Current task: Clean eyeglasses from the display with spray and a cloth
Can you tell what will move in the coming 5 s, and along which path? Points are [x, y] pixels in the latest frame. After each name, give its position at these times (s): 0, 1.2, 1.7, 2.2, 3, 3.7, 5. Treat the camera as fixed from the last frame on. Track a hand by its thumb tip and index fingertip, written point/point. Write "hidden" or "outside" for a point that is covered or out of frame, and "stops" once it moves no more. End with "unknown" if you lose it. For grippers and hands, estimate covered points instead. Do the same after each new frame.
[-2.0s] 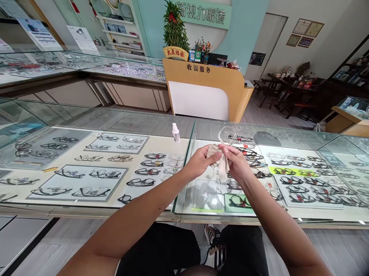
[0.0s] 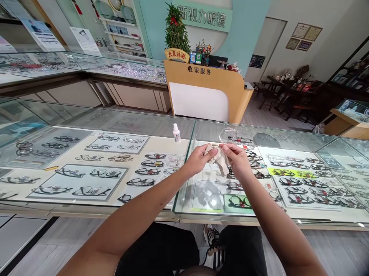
beige cleaning cloth: [219, 157] [208, 158] [208, 143] [211, 145] [212, 143] [198, 144] [197, 147]
clear-framed eyeglasses: [227, 140] [203, 159] [213, 156] [215, 160] [218, 159] [235, 139] [225, 142]
left hand: [219, 149]/[218, 153] [211, 148]/[211, 156] [209, 141]/[209, 146] [213, 150]/[212, 149] [206, 139]/[206, 143] [201, 144]/[199, 137] [211, 142]/[210, 141]
right hand: [223, 147]/[222, 146] [213, 161]/[204, 160] [215, 153]/[215, 156] [214, 154]/[210, 157] [218, 151]/[213, 154] [237, 137]/[233, 136] unknown

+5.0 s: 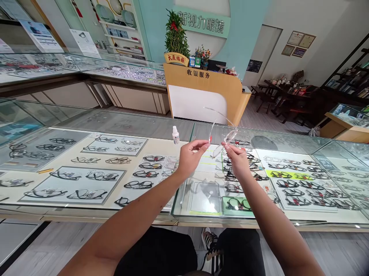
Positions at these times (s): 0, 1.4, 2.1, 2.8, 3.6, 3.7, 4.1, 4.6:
clear-framed eyeglasses: [224, 144] [219, 148] [216, 148] [213, 153] [204, 163] [205, 160] [215, 153] [212, 157]
left hand: [210, 144]/[210, 143] [206, 145]/[209, 140] [214, 152]/[216, 144] [214, 152]/[213, 149] [211, 156]/[212, 158] [211, 153]/[212, 155] [217, 155]/[215, 153] [213, 156]/[213, 157]

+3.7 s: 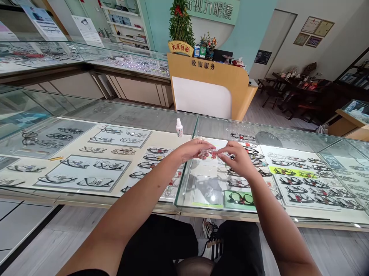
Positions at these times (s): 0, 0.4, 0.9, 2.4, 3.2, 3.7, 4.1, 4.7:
clear-framed eyeglasses: [209, 154] [219, 147] [216, 151] [242, 125] [247, 134] stops
glass-fronted display drawer: hidden hidden hidden hidden [232, 224] [232, 224] [229, 226] [242, 246]
left hand: [215, 147]/[215, 149] [221, 149]/[219, 147] [217, 150]/[216, 151] [216, 153]/[200, 150] [213, 230]/[199, 239] [196, 210]/[193, 213] [195, 216]/[192, 220] [165, 227]/[160, 221]
right hand: [218, 154]/[216, 154] [224, 147]/[221, 149] [225, 150]/[220, 150] [247, 124]/[249, 126] [272, 188]/[273, 182] [275, 187]/[273, 183] [276, 197]/[275, 189] [281, 244]/[283, 219]

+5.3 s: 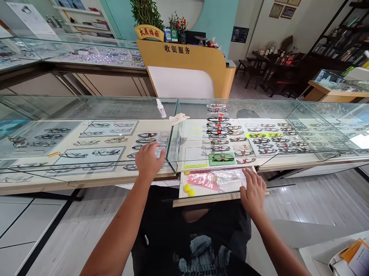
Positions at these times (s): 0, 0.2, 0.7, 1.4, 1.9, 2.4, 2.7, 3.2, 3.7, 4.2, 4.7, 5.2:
clear-framed eyeglasses: [217, 107] [217, 107] [217, 107] [212, 105] [211, 94] [180, 176] [189, 176] [187, 144] [191, 127] stops
left hand: [162, 149]/[161, 145] [160, 150]/[159, 146] [165, 147]/[160, 143] [164, 147]/[157, 138] [165, 147]/[158, 138] [168, 150]/[160, 136] [163, 149]/[159, 135] [162, 142]/[151, 132] [160, 136]/[144, 128] stops
right hand: [245, 184]/[242, 170] [247, 189]/[244, 175] [226, 124]/[226, 125] [216, 103]/[216, 103] [212, 92]/[215, 96] [189, 170]/[191, 174] [199, 177]/[198, 178] [192, 141]/[192, 142] [194, 127]/[194, 127] stops

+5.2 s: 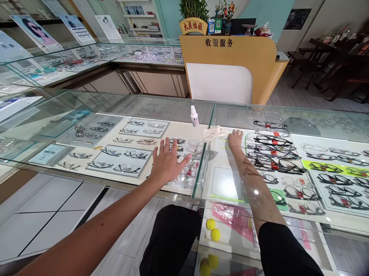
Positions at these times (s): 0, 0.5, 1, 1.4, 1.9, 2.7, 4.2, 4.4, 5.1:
dark-framed eyeglasses with red tag: [270, 124] [270, 124] [270, 124] [268, 124] [266, 124] [220, 253] [226, 144] stops
right hand: [232, 138]/[230, 138] [213, 155]/[210, 150] [223, 237]/[226, 233] [259, 131]/[266, 137] [272, 124]/[270, 122] [236, 248]/[235, 238] [226, 151]/[229, 147] [226, 150]/[229, 147] [217, 169]/[217, 164]

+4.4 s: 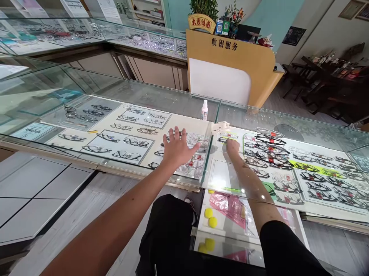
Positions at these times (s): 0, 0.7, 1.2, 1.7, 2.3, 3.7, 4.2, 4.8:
thin-framed eyeglasses with red tag: [269, 133] [269, 133] [269, 133] [269, 133] [269, 130] [226, 152] [226, 149] [230, 151]
right hand: [225, 146]/[228, 144] [217, 161]/[218, 157] [232, 202]/[234, 197] [274, 133]/[272, 128] [278, 126]/[275, 126] [232, 153]/[229, 151] [231, 151]/[228, 150] [212, 213]/[216, 210]

